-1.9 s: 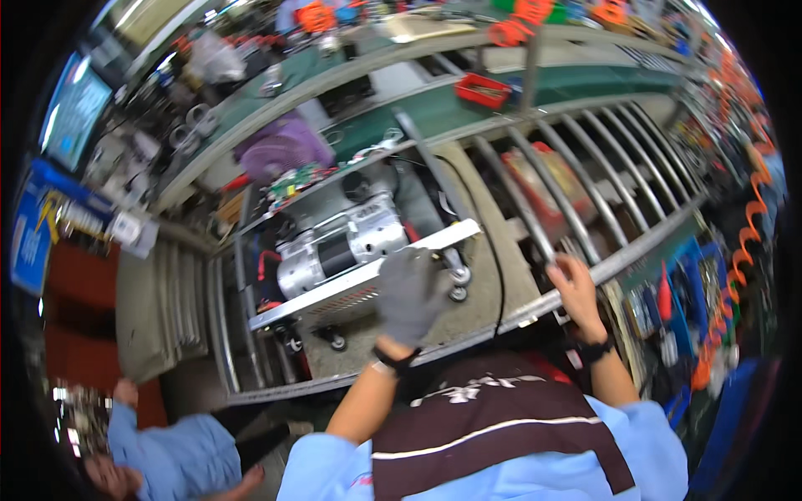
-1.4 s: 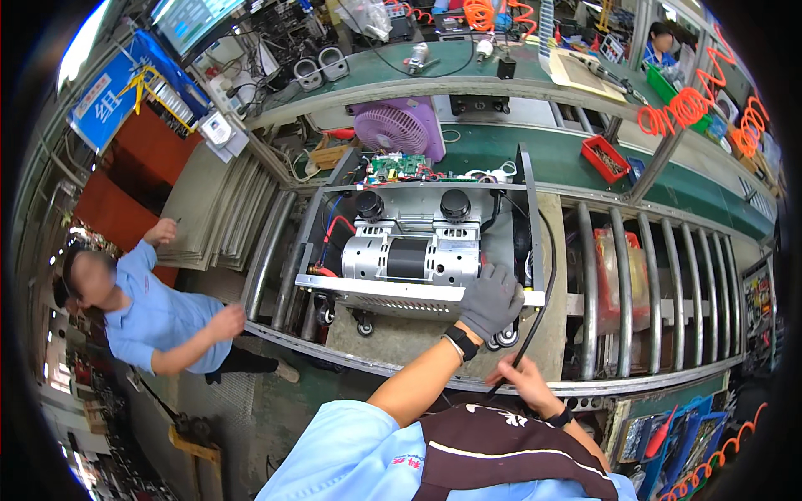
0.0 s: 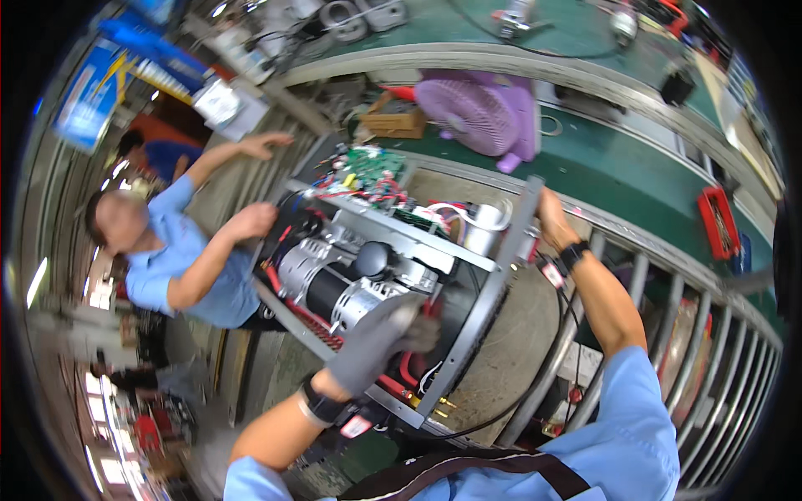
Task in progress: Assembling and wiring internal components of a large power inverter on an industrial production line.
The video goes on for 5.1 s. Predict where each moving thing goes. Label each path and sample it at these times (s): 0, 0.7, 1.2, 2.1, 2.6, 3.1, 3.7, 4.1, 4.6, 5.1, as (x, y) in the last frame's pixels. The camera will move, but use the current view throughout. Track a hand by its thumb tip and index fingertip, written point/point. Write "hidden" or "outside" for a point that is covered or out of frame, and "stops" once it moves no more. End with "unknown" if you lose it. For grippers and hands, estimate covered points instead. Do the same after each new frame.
open inverter chassis with silver compressor: (388, 269) (381, 249) (377, 237) (339, 339) (384, 353) (394, 370) (392, 371) (392, 371) (392, 368) (362, 359)
black power cable: (533, 382) (533, 382) (533, 382) hidden hidden hidden hidden (459, 399) (392, 404) (362, 385)
left hand: (409, 311)/(426, 304) (438, 248)/(439, 254) (415, 243)/(422, 245) (343, 432)/(350, 427) outside (470, 430)/(467, 426) (467, 396)/(476, 391) (402, 439)/(416, 425) (446, 425)/(429, 416) (413, 411)/(407, 408)
right hand: (535, 181)/(519, 190) (519, 169)/(510, 178) (448, 113)/(486, 127) (375, 400)/(393, 363) (422, 414)/(436, 391) (423, 408)/(420, 390) (492, 394)/(475, 383) (491, 345)/(506, 341) (460, 390)/(435, 363) (424, 373)/(403, 356)

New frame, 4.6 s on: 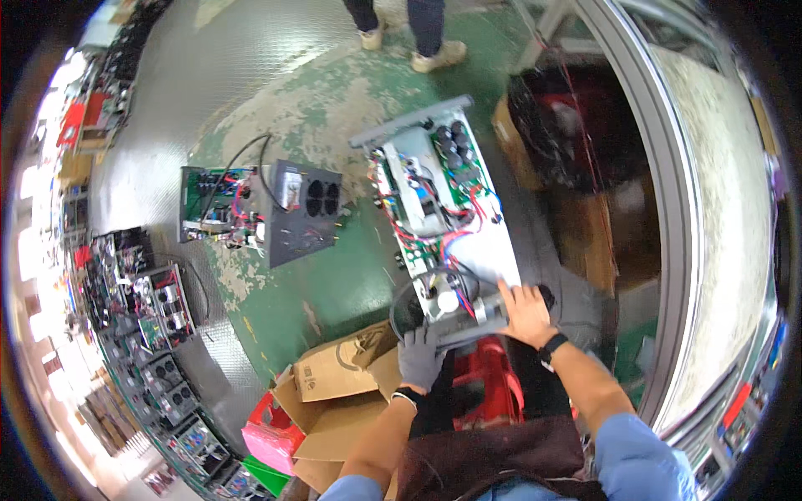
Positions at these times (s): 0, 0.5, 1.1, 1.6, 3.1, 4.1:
open inverter chassis with silver compressor: (439, 223) (410, 176) (388, 102) (388, 102) hidden hidden
black power cable: (414, 286) (393, 225) (427, 120) (427, 120) hidden hidden
worn grey pallet board: (721, 200) (721, 200) (716, 242) (709, 247) hidden hidden
left hand: (446, 353)/(435, 326) (420, 300)/(414, 288) (381, 213)/(361, 186) (654, 112)/(622, 100) outside (747, 265)/(743, 270)
right hand: (497, 331)/(504, 279) (481, 277)/(475, 231) (660, 413)/(679, 421) (652, 413)/(640, 408) unknown

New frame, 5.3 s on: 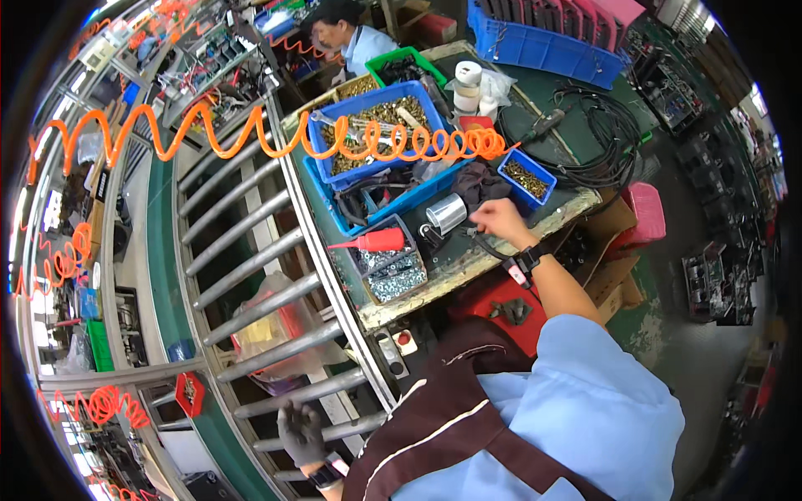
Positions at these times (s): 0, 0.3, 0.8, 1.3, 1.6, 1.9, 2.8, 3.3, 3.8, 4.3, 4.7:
grey work glove with green cuff: (510, 311) (510, 311) (510, 311) (510, 311) (510, 305) (513, 345) (422, 446) (422, 401) (495, 401) (482, 402) (462, 405)
left hand: (282, 414)/(288, 404) (302, 376)/(309, 370) (297, 411)/(304, 403) (347, 431)/(358, 426) (390, 476)/(394, 474) (414, 472)/(416, 467) (449, 465)/(442, 467) (456, 441)/(449, 431) (518, 429)/(503, 429) (458, 424)/(421, 415) (358, 393)/(354, 382)
right hand: (473, 217)/(477, 221) (445, 201)/(449, 189) (492, 208)/(499, 214) (544, 287)/(547, 290) (515, 308)/(519, 311) (514, 351)/(522, 352) (451, 457)/(442, 451) (424, 411)/(424, 411) (507, 401)/(493, 402) (489, 361)/(455, 379) (465, 382)/(430, 387)

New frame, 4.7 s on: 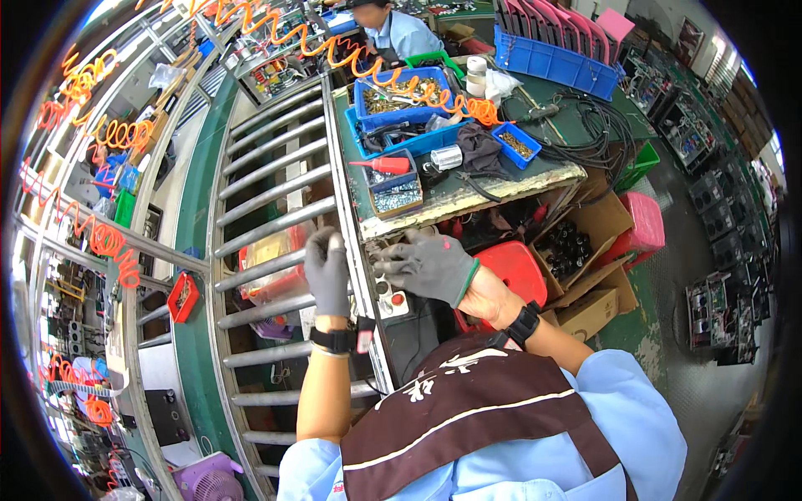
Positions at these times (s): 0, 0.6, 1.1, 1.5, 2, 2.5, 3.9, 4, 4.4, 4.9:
grey work glove with green cuff: (429, 267) (409, 262) (395, 278) (366, 309) (371, 340) (342, 340) hidden hidden hidden hidden
left hand: (340, 243)/(340, 238) (423, 292)/(413, 299) (420, 306)/(411, 301) (392, 334)/(389, 338) (409, 367)/(402, 367) (395, 358)/(388, 358) (337, 213)/(336, 214) (319, 222)/(319, 226) (316, 304)/(308, 310) (326, 302)/(318, 305)
right hand: (434, 243)/(403, 248) (425, 256)/(402, 246) (385, 297)/(365, 282) (359, 304)/(337, 302) (341, 335)/(346, 340) (326, 347)/(312, 351) (340, 256)/(336, 250) (336, 261)/(332, 255) (333, 264)/(326, 256) (346, 231)/(338, 223)

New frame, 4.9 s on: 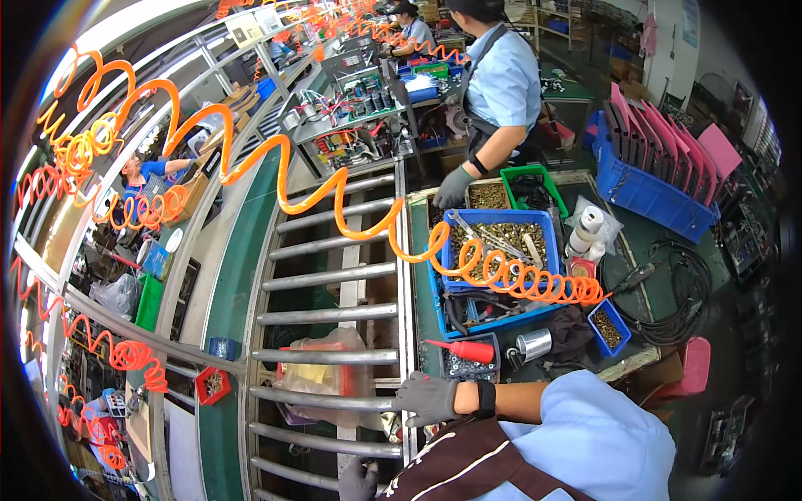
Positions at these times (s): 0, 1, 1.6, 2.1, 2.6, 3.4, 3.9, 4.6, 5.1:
left hand: (375, 465)/(365, 461) (396, 471)/(388, 471) (412, 475)/(410, 478) (414, 475)/(412, 479) (411, 473)/(408, 478) (409, 470)/(410, 474) (407, 469)/(409, 473) (410, 476)/(413, 481) (409, 476)/(412, 480)
right hand: (412, 421)/(404, 408) (435, 437)/(429, 423) (437, 435)/(427, 430) (435, 439)/(423, 435) (429, 441)/(428, 432) (427, 441)/(420, 433) (432, 437)/(418, 432) (426, 354)/(418, 337) unknown

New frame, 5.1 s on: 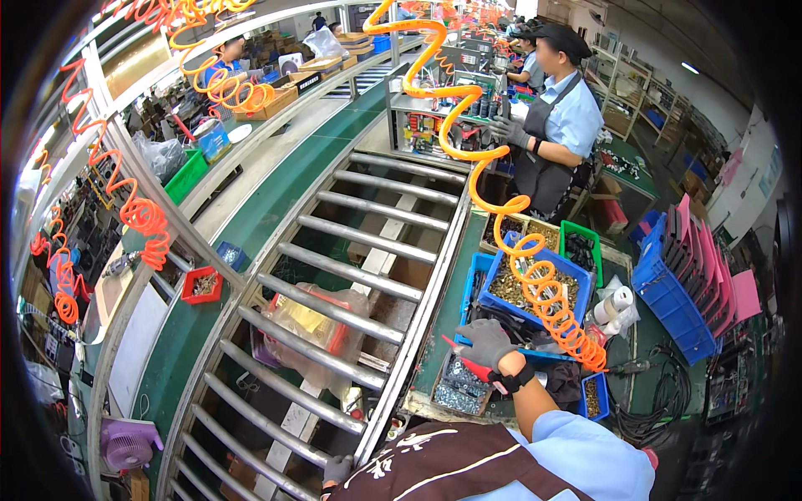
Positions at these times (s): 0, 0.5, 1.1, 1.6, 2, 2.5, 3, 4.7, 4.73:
CUT70 inverter with red and black panel: (445, 121) (445, 121) (445, 121) (445, 121) (445, 121) (379, 219) (343, 290) (293, 366) (293, 364)
pale grey pallet board: hidden hidden hidden hidden (418, 217) (407, 262) (381, 296) (343, 345) (344, 345)
left hand: (349, 457)/(349, 462) (350, 458)/(351, 464) (351, 457)/(351, 464) (331, 452)/(331, 455) (317, 355)/(314, 351) (369, 237)/(354, 196) (344, 311)/(317, 284) (271, 456)/(269, 440) (278, 454)/(275, 438)

